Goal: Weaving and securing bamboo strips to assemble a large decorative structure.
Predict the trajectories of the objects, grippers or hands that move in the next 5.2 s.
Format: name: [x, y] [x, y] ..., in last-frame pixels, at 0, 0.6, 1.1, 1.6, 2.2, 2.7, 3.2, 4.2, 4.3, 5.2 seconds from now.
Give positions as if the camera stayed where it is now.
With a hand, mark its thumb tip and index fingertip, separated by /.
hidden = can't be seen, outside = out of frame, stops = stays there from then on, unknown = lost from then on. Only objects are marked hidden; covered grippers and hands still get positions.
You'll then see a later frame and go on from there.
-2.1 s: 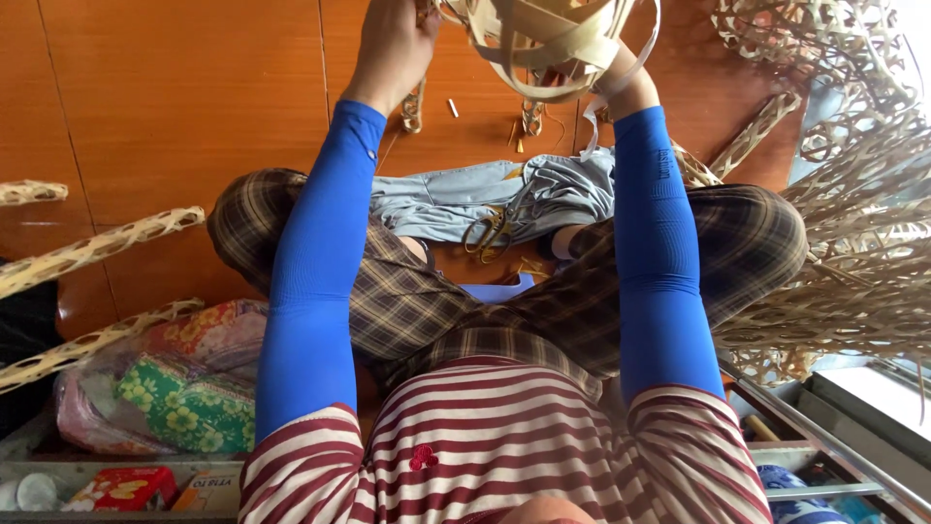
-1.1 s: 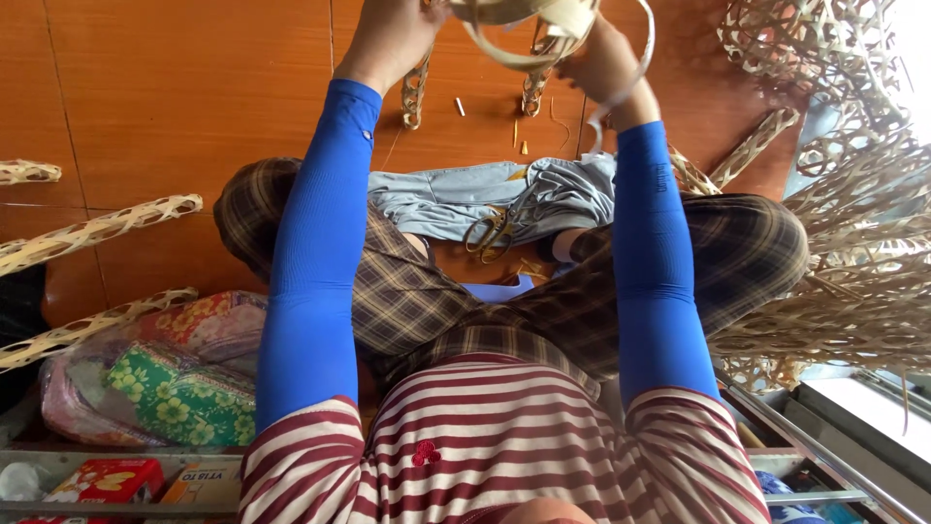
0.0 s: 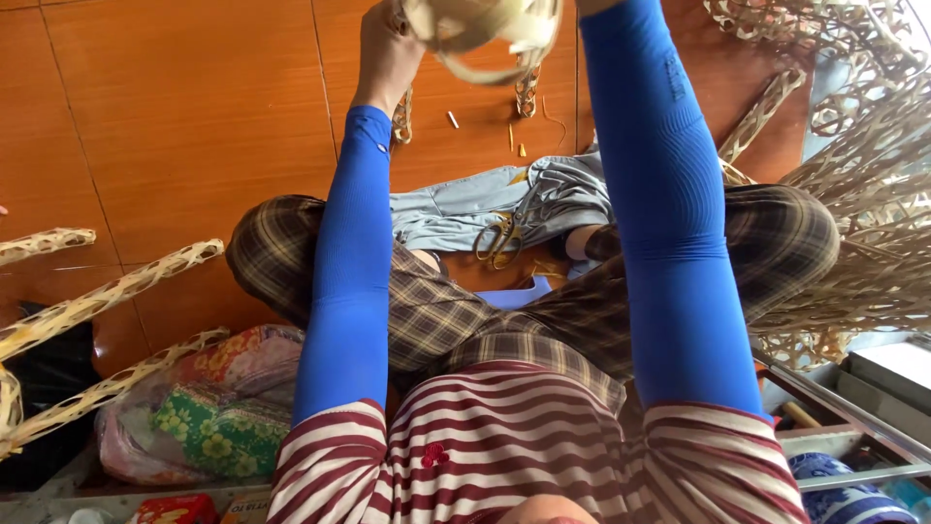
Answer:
woven bamboo animal frame: [480, 29] [498, 25] [471, 4] outside outside outside outside outside outside outside
yellow-handled scissors: [500, 237] [500, 237] [500, 237] [500, 237] [506, 223] [511, 210] [526, 248] [582, 88] [577, 106] [498, 274]
white plastic binding strip: hidden hidden hidden hidden [462, 158] [482, 173] [486, 155] [512, 150] [511, 155] [458, 166]
left hand: [425, 15]/[430, 15] [424, 19]/[431, 27] [430, 30]/outside [523, 36]/[501, 2] [512, 38]/[515, 37] [494, 35]/[505, 37] [504, 38]/[509, 47] [515, 52]/[525, 54] [507, 61]/[512, 65] [411, 57]/[385, 4]

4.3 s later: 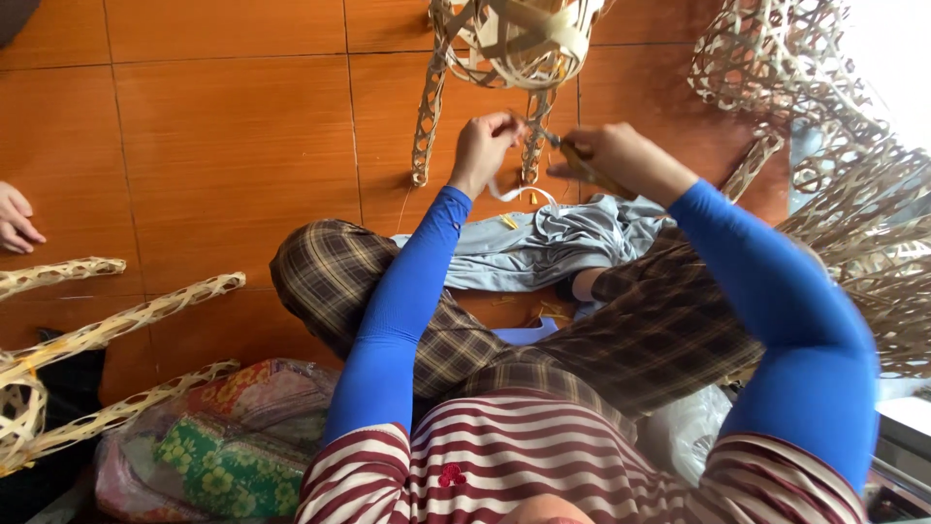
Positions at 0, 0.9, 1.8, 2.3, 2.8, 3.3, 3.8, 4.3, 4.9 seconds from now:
woven bamboo animal frame: [512, 39] [493, 47] [500, 10] [483, 37] [506, 58] [522, 68] [426, 41] [417, 17] [407, 17]
yellow-handled scissors: [575, 157] [501, 310] stops
white plastic binding strip: [521, 191] [480, 194] stops
left hand: [512, 120]/[517, 123] [430, 114]/[410, 71] [432, 99]/[416, 55] [424, 87]/[425, 66] [434, 82]/[427, 54] [433, 87]/[432, 59] [473, 95]/[462, 74] [450, 51]/[438, 48] [450, 55]/[447, 55]
right hand: [551, 174]/[564, 160] [537, 153]/[558, 131] outside outside unknown

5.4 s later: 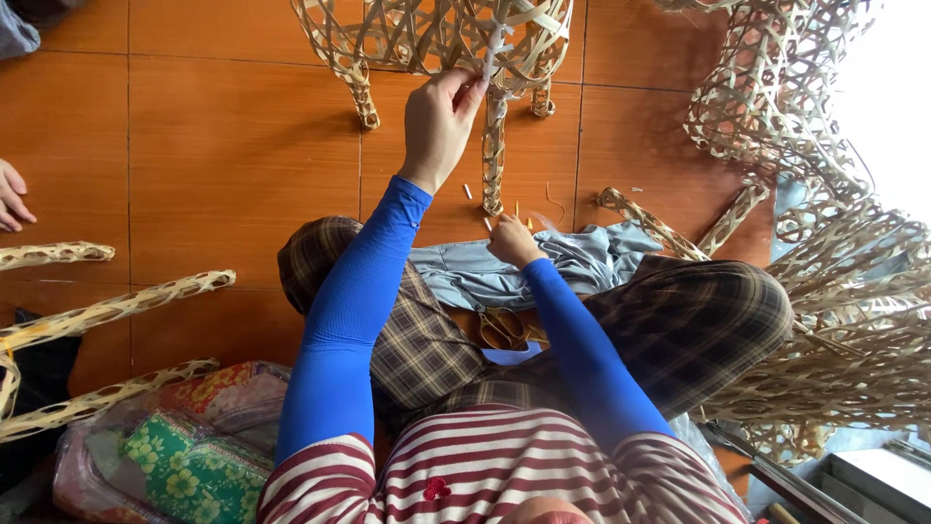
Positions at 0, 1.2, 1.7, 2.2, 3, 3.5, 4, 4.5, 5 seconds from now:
woven bamboo animal frame: [444, 32] [447, 22] outside [456, 1] [447, 39] [455, 30] [457, 26] [451, 17] [450, 20]
white plastic binding strip: [524, 217] [549, 145] [544, 118] [537, 95] [575, 54] [594, 171] [584, 174] [575, 184] [562, 181]
left hand: [484, 81]/[482, 80] [506, 125]/[496, 130] [477, 80]/[472, 75] [498, 79]/[490, 66] [500, 72]/[494, 73] [502, 72]/[497, 73] [505, 75]/[497, 75] [502, 77]/[493, 74] [478, 73]/[475, 64]
right hand: [487, 243]/[493, 244] [540, 151]/[548, 148] [548, 136]/[557, 139] [536, 115]/[546, 123] [607, 53]/[608, 65] [584, 58]/[591, 70] [557, 61]/[547, 66] [534, 67]/[512, 64] [534, 61]/[512, 59]

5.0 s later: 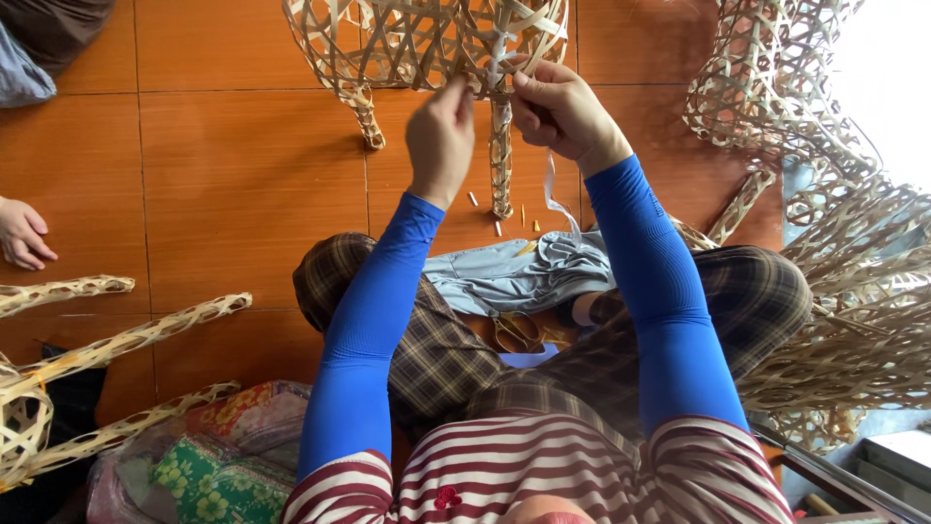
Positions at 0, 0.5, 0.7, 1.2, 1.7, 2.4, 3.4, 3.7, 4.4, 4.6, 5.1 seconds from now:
white plastic binding strip: [551, 186] [548, 186] [550, 180] [549, 211] [549, 238] [543, 187] [532, 196] [544, 196] [557, 194] [548, 195] [557, 191]
left hand: [469, 88]/[465, 80] [481, 85]/[487, 85] [482, 88]/[490, 90] [487, 90]/[488, 88] [480, 89]/[482, 87] [478, 92]/[480, 86] [471, 84]/[479, 90] [467, 84]/[476, 99] [465, 82]/[471, 87] stops
right hand: [522, 71]/[500, 72] [521, 72]/[500, 68] [511, 79]/[495, 72] [499, 88]/[505, 100] [497, 87]/[505, 92] [494, 83]/[492, 91] [496, 83]/[485, 65] [500, 87]/[485, 65] [499, 78]/[481, 74] [505, 76]/[491, 78] [511, 100]/[487, 64]

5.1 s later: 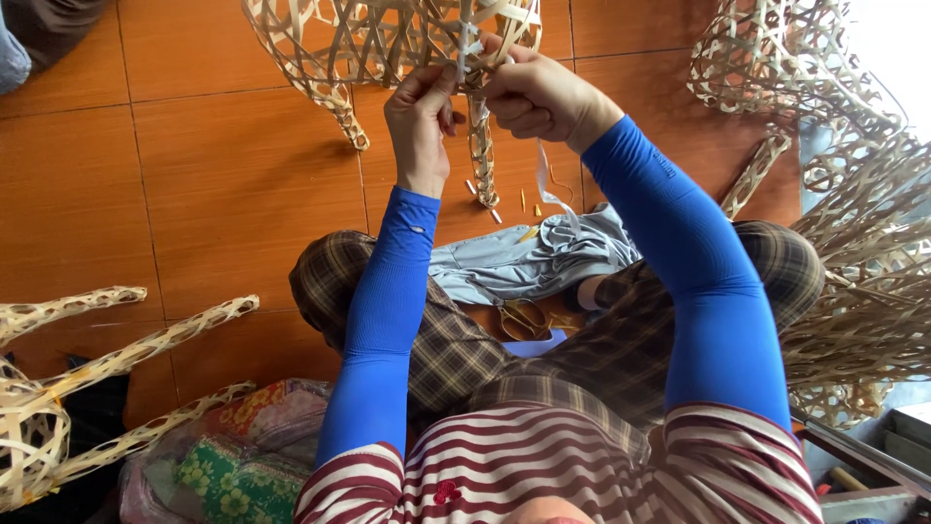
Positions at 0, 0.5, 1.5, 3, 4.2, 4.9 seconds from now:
woven bamboo animal frame: [400, 36] [399, 41] [389, 41] [388, 35] [393, 27] [382, 18]
white plastic binding strip: [543, 178] [541, 170] [519, 172] [512, 172] [534, 155] [522, 143]
left hand: [449, 71]/[452, 72] [446, 69]/[449, 71] [441, 79]/[442, 59] [438, 71]/[430, 54] [445, 71]/[428, 66] [452, 70]/[441, 63]
right hand: [489, 85]/[461, 49] [476, 82]/[463, 71] [462, 50]/[462, 59] [466, 25]/[454, 63] [473, 38]/[449, 39] [465, 37]/[446, 56]

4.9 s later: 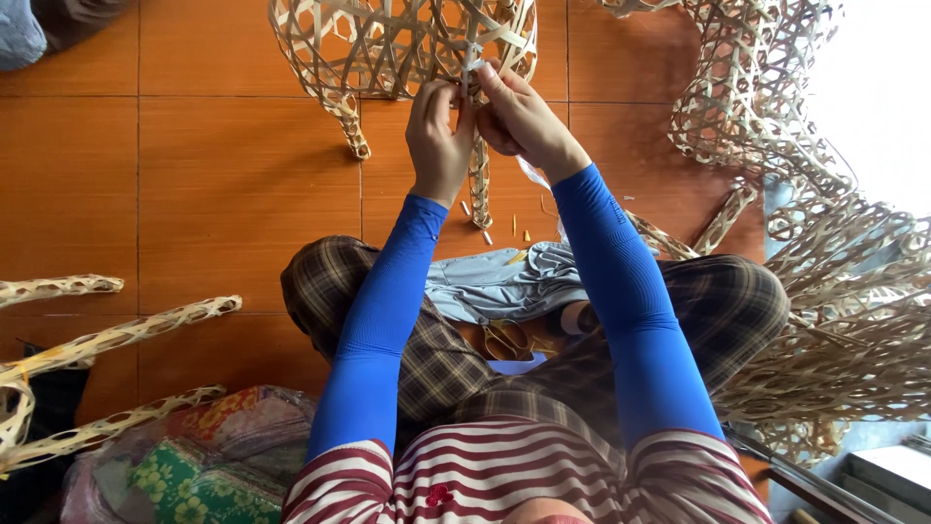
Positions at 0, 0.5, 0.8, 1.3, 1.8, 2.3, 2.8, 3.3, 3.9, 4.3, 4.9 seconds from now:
woven bamboo animal frame: [410, 44] [411, 51] [412, 56] [411, 76] [484, 111] [506, 105] [509, 115] [521, 121] [526, 123] [514, 126] [512, 135]
white plastic binding strip: [529, 170] [455, 101] [461, 112] [498, 138] [520, 224] [568, 218] [564, 225] [560, 226] [552, 229] [563, 230] [545, 241]
left hand: [468, 98]/[459, 90] [439, 125]/[434, 122] [456, 139]/[455, 138] [502, 140]/[497, 132] [519, 158]/[512, 155] [561, 168]/[556, 169] [563, 170]/[565, 156] [575, 184]/[574, 174] [560, 181]/[555, 183] [589, 204]/[577, 204] [560, 219]/[558, 222]
right hand: [487, 69]/[466, 84] [501, 91]/[498, 72] [507, 89]/[507, 91] [502, 164]/[505, 167] [542, 171]/[535, 157] [575, 160]/[576, 133] [581, 170]/[587, 159] [597, 195]/[599, 184] [620, 179]/[630, 175] [620, 182]/[626, 184] [596, 223]/[609, 226]

